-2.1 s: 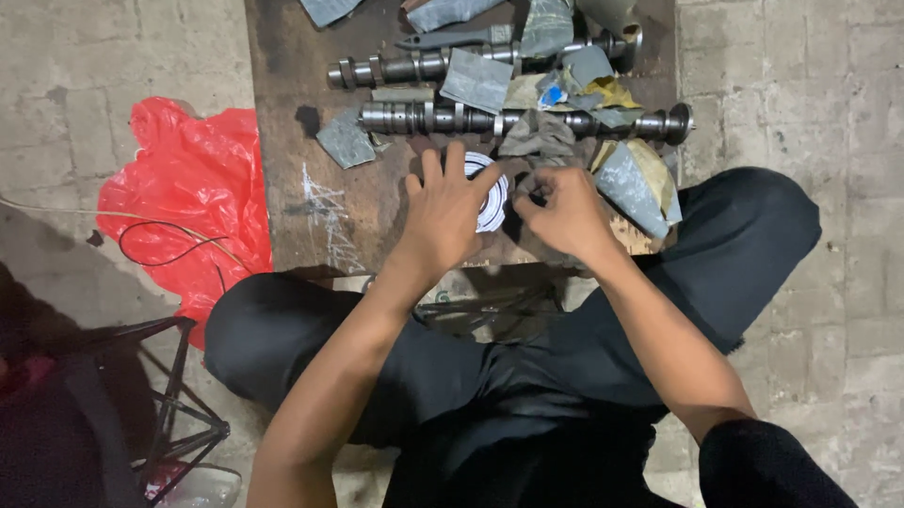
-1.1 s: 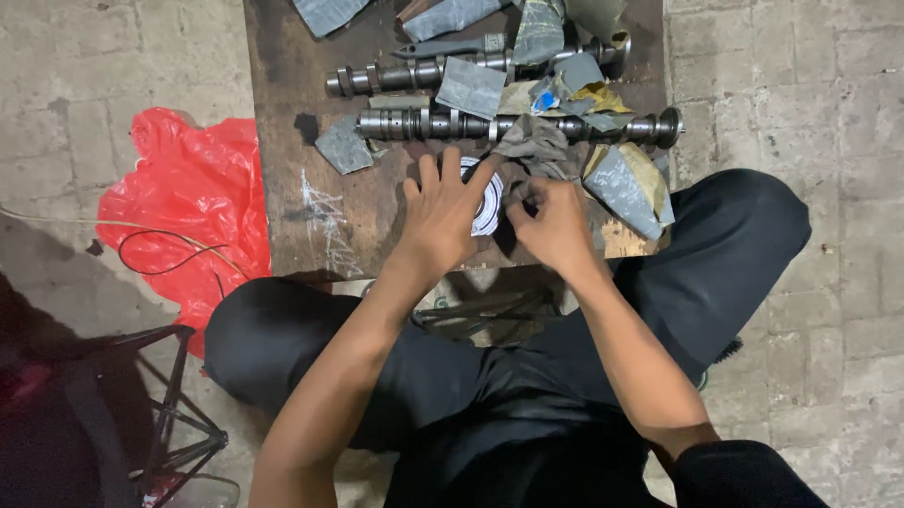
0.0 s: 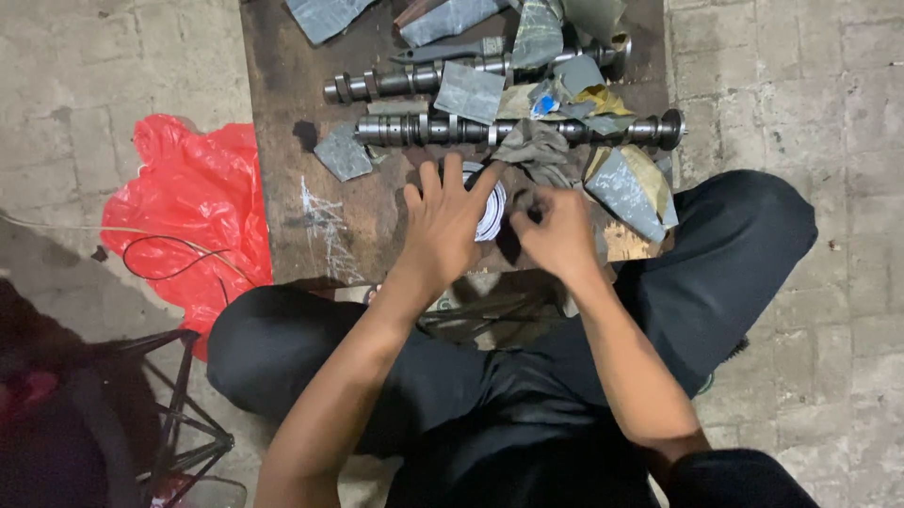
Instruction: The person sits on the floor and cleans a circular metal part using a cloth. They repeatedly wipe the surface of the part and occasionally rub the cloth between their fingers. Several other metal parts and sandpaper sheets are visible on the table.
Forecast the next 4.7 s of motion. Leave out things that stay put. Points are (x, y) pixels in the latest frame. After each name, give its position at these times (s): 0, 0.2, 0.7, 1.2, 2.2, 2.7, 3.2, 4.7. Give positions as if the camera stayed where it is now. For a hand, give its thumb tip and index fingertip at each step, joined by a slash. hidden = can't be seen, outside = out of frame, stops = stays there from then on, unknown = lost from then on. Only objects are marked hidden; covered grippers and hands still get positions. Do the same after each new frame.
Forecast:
small dark scrap of sandpaper: (521, 203) (517, 211) (517, 213) (518, 186) (503, 173) (509, 192) (511, 180) (497, 171)
left hand: (467, 238)/(492, 172) (477, 242)/(490, 173) (481, 240)/(493, 170) (464, 240)/(497, 167) (487, 234)/(483, 156) (487, 233)/(486, 165) (492, 239)/(478, 145) (483, 237)/(463, 149)
right hand: (522, 212)/(519, 221) (517, 226)/(518, 229) (518, 225)/(515, 228) (516, 198)/(523, 208) (503, 186)/(512, 188) (510, 202)/(516, 203) (517, 178)/(523, 202) (511, 198)/(504, 176)

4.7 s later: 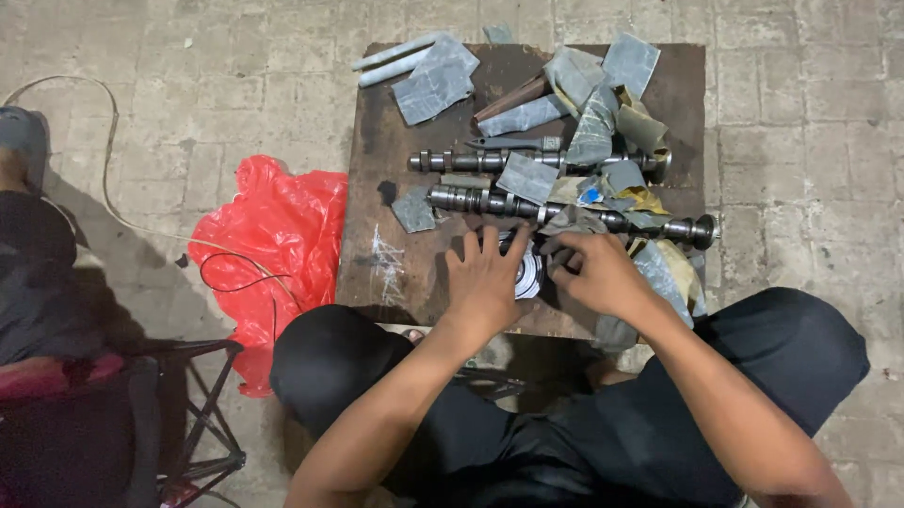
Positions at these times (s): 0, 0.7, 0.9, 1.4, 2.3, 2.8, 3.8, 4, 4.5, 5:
round silver metal part: (508, 265) (510, 264) (508, 262) (510, 260) (509, 259) (515, 259) (516, 257) (519, 256) (523, 252) (527, 253)
small dark scrap of sandpaper: (549, 251) (550, 252) (544, 259) (549, 252) (548, 258) (552, 250) (555, 247) (561, 253) (553, 258) (543, 284)
left hand: (529, 308)/(522, 229) (531, 304)/(504, 241) (533, 304)/(504, 240) (533, 303)/(507, 237) (530, 300)/(507, 236) (523, 297)/(512, 232) (549, 299)/(511, 234) (543, 294)/(517, 231) (522, 292)/(530, 224) (525, 286)/(529, 231)
right hand: (559, 276)/(555, 257) (547, 269)/(553, 259) (546, 278)/(550, 265) (544, 268)/(553, 255) (550, 274)/(552, 261) (553, 266)/(559, 249) (553, 270)/(562, 237) (567, 269)/(567, 262) (562, 269)/(561, 263) (553, 294)/(548, 289)

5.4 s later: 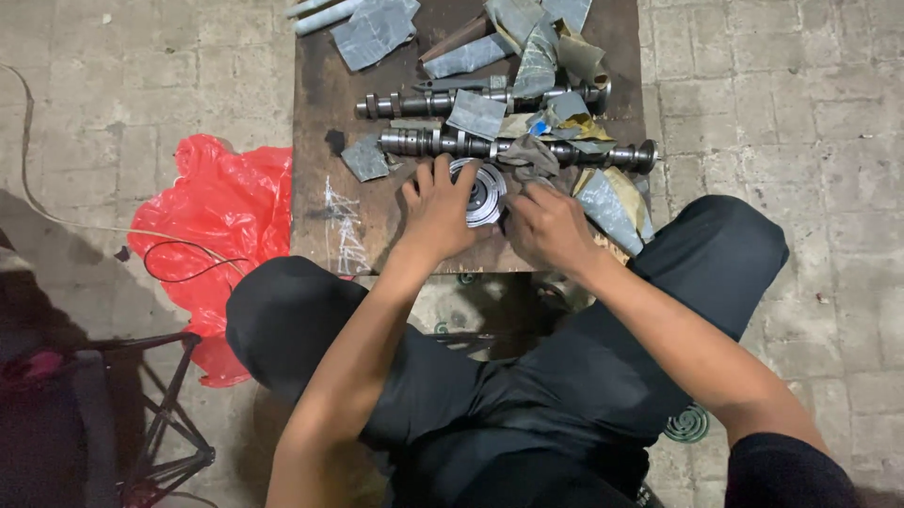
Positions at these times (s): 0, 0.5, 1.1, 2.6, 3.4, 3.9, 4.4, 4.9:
right hand: (514, 204)/(509, 205) (515, 206)/(514, 208) (515, 193)/(523, 205) (512, 206)/(521, 216) (510, 209)/(522, 219) (504, 206)/(506, 206) stops

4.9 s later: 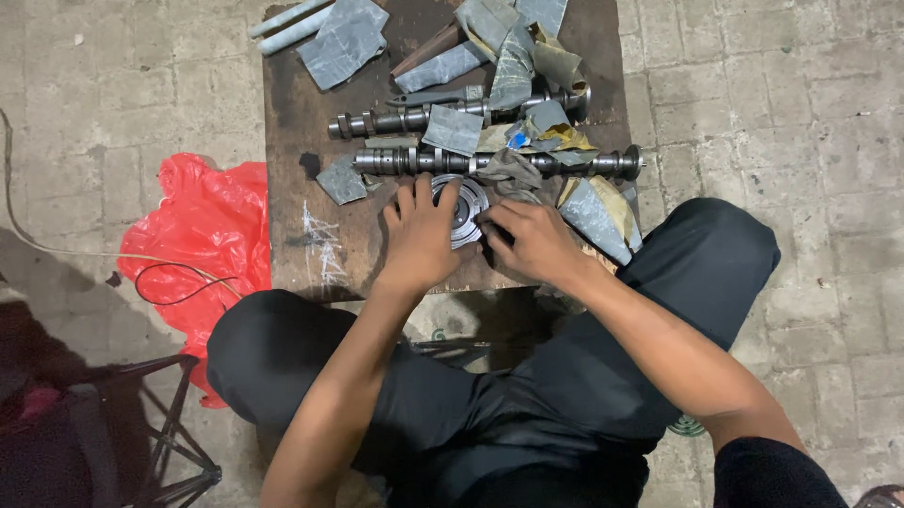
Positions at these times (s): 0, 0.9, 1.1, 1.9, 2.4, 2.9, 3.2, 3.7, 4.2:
small dark scrap of sandpaper: (482, 217) (480, 242) (480, 234) (491, 228) (488, 238) (484, 245) (486, 243) (489, 220) (483, 224)
left hand: (472, 249)/(453, 186) (467, 261)/(457, 187) (471, 261)/(458, 187) (463, 260)/(459, 195) (468, 260)/(458, 195) (468, 261)/(458, 197) (468, 264)/(458, 198) (471, 263)/(460, 199) (481, 246)/(471, 209)
right hand: (489, 231)/(489, 226) (489, 256)/(490, 251) (490, 244)/(496, 245) (498, 239)/(488, 229) (493, 246)/(489, 234) (488, 253)/(486, 250) (490, 253)/(499, 260) (491, 223)/(500, 234) (490, 226)/(486, 224)

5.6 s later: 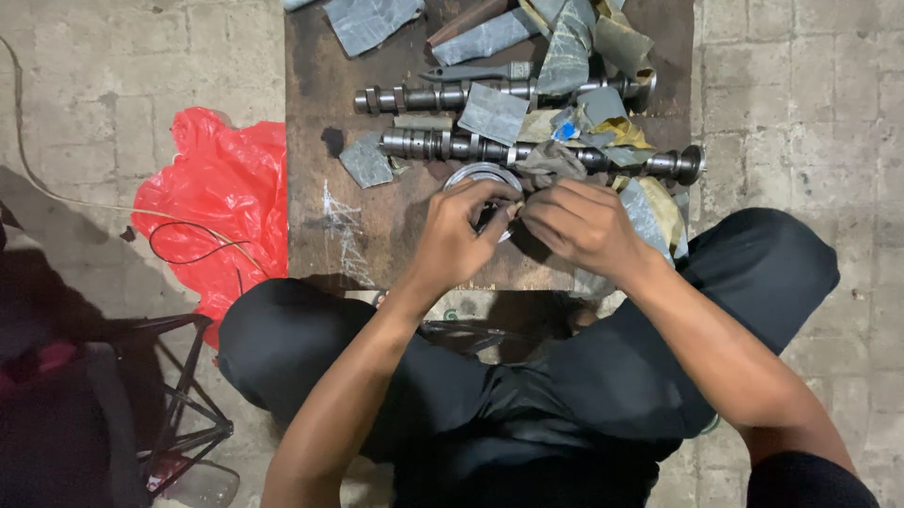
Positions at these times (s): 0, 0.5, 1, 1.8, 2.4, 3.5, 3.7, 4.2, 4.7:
small dark scrap of sandpaper: (516, 209) (514, 205) (522, 210) (531, 207) (533, 207) (530, 212) (528, 212) (537, 215) (534, 197)
left hand: (514, 209)/(524, 199) (516, 218)/(524, 185) (514, 214)/(527, 198) (515, 214)/(529, 204) (528, 216)/(533, 193) (528, 215)/(529, 207) (521, 210)/(530, 214) (529, 219)/(534, 210) (510, 200)/(504, 188)
right hand: (520, 212)/(527, 213) (524, 209)/(526, 214) (535, 219)/(533, 207) (539, 216)/(537, 216) (543, 220)/(542, 217) (537, 217)/(540, 215) (539, 218)/(539, 212) (543, 228)/(543, 224) (536, 210)/(540, 205)

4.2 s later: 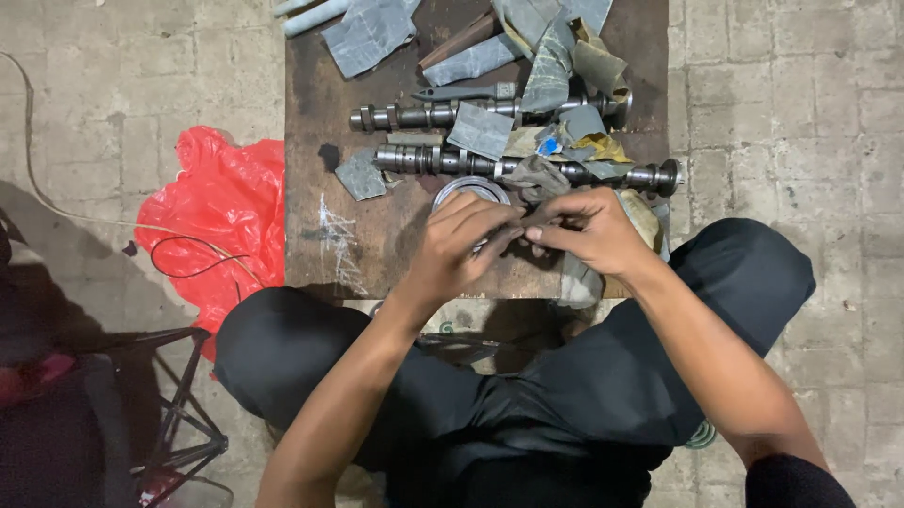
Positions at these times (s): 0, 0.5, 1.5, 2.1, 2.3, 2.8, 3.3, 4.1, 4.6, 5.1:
small dark scrap of sandpaper: (524, 224) (524, 208) (514, 232) (511, 239) (521, 231) (519, 232) (517, 238) (505, 232) (515, 213) (520, 221)
left hand: (515, 227)/(519, 218) (499, 210)/(493, 199) (486, 253)/(481, 184) (488, 257)/(488, 186) (492, 256)/(488, 185) (492, 260)/(495, 181) (500, 262)/(493, 170) (490, 258)/(493, 179) (488, 248)/(497, 175) (511, 226)/(504, 226)
right hand: (531, 237)/(532, 233) (525, 220)/(530, 216) (516, 246)/(530, 249) (517, 247)/(527, 256) (531, 241)/(534, 243) (519, 240)/(524, 237) (518, 245)/(529, 253) (502, 250)/(519, 247) (531, 223)/(529, 213) (531, 230)/(532, 219)

